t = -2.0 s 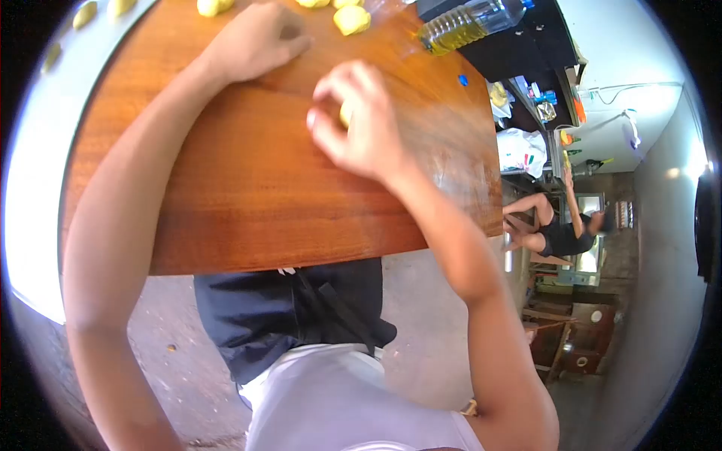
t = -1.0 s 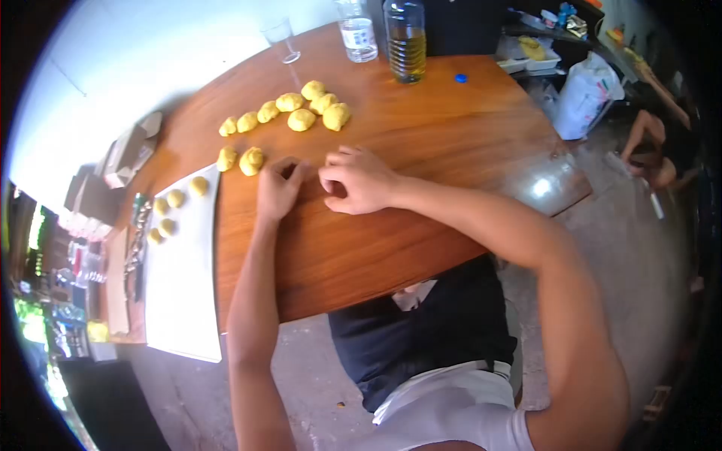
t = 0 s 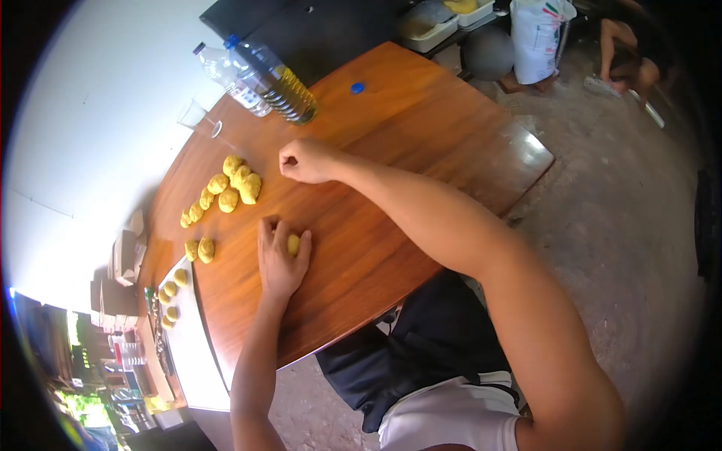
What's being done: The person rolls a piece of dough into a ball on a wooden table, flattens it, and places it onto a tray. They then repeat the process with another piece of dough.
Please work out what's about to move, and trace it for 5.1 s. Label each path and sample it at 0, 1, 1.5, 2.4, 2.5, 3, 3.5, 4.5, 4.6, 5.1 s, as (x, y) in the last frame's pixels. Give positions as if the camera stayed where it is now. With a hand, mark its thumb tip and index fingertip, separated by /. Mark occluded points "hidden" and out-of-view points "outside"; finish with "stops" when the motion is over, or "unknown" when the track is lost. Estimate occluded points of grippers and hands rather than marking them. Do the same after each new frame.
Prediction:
yellow dough ball: (291, 245) (281, 253) (276, 257) (266, 262) stops
left hand: (303, 234)/(300, 228) (241, 224)/(241, 208) (287, 240)/(283, 218) (278, 273)/(270, 240) (279, 274)/(275, 242) (282, 263)/(275, 239) (284, 266)/(277, 243) (279, 268)/(266, 235) (280, 269)/(268, 234) (278, 275)/(278, 247)
right hand: (282, 169)/(285, 170) (281, 173)/(285, 173) (281, 174)/(284, 176) (285, 178)/(289, 178) (284, 176)/(289, 176) (284, 179)/(288, 178) (286, 179)/(289, 179) (281, 182)/(278, 169) (274, 187)/(268, 159) (285, 195)/(282, 190)

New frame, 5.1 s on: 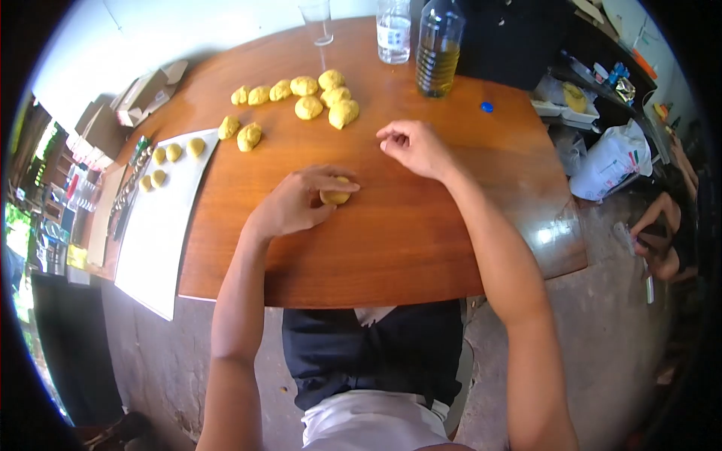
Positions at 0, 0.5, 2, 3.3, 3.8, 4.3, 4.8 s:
yellow dough ball: (336, 191) (339, 190) (359, 213) (326, 187) (326, 187) (350, 183) (333, 175)
left hand: (334, 212)/(357, 186) (348, 206)/(343, 174) (357, 233)/(358, 193) (300, 147)/(300, 149) (313, 158)/(316, 157) (356, 196)/(367, 165) (348, 193)/(345, 163)
right hand: (382, 144)/(379, 137) (388, 138)/(382, 125) (388, 143)/(387, 137) (365, 174)/(367, 132) (375, 194)/(352, 150) (379, 190)/(376, 157) (377, 184)/(365, 181)

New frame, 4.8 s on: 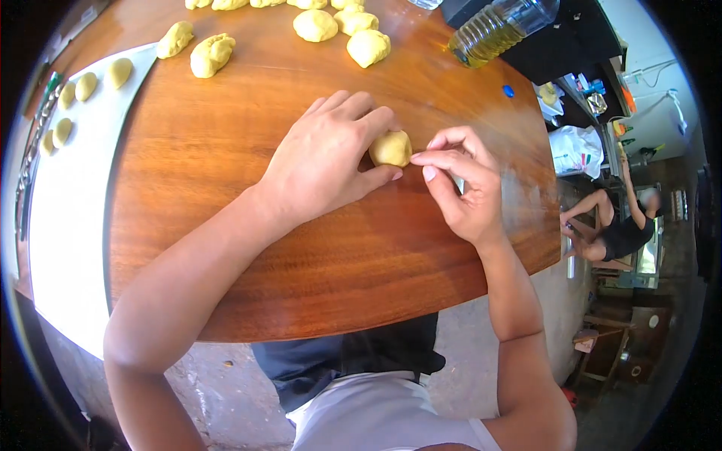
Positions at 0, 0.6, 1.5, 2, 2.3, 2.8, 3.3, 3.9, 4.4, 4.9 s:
yellow dough ball: (390, 149) (394, 151) (393, 153) (391, 153) (388, 159) (367, 165) (402, 148) (364, 170) (376, 207) (390, 215)
left hand: (381, 168)/(388, 126) (382, 175)/(402, 130) (383, 176)/(403, 135) (380, 173)/(398, 137) (384, 174)/(399, 139) (351, 85)/(351, 32) (320, 63)/(317, 50) (320, 68)/(319, 63) stops
right hand: (430, 167)/(419, 160) (433, 167)/(420, 155) (436, 169)/(416, 158) (440, 176)/(412, 161) (446, 174)/(420, 159) (409, 138)/(391, 110) (390, 127)/(380, 100) (354, 145)/(342, 122) (362, 210)/(357, 191) (367, 226)/(369, 213)

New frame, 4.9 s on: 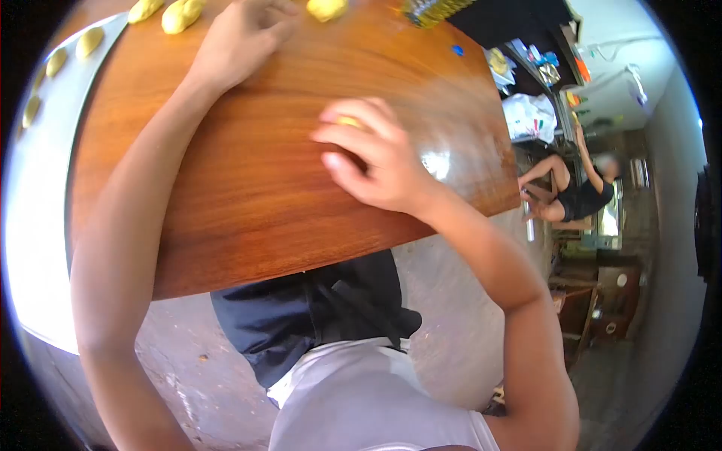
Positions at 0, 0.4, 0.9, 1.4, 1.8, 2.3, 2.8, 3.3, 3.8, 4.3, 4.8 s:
yellow dough ball: (351, 127) (347, 120) (342, 110) (332, 125) (329, 121) (325, 116) (330, 124) (359, 123) (375, 107) (346, 89) (360, 78)
right hand: (328, 152)/(329, 139) (300, 140)/(308, 115) (304, 152)/(312, 122) (303, 146)/(305, 113) (272, 107)/(282, 92) (296, 151)/(300, 136) (313, 149)/(317, 133) (330, 132)/(345, 116) (352, 114)/(364, 89) (313, 101)/(327, 70) (317, 96)/(339, 68)

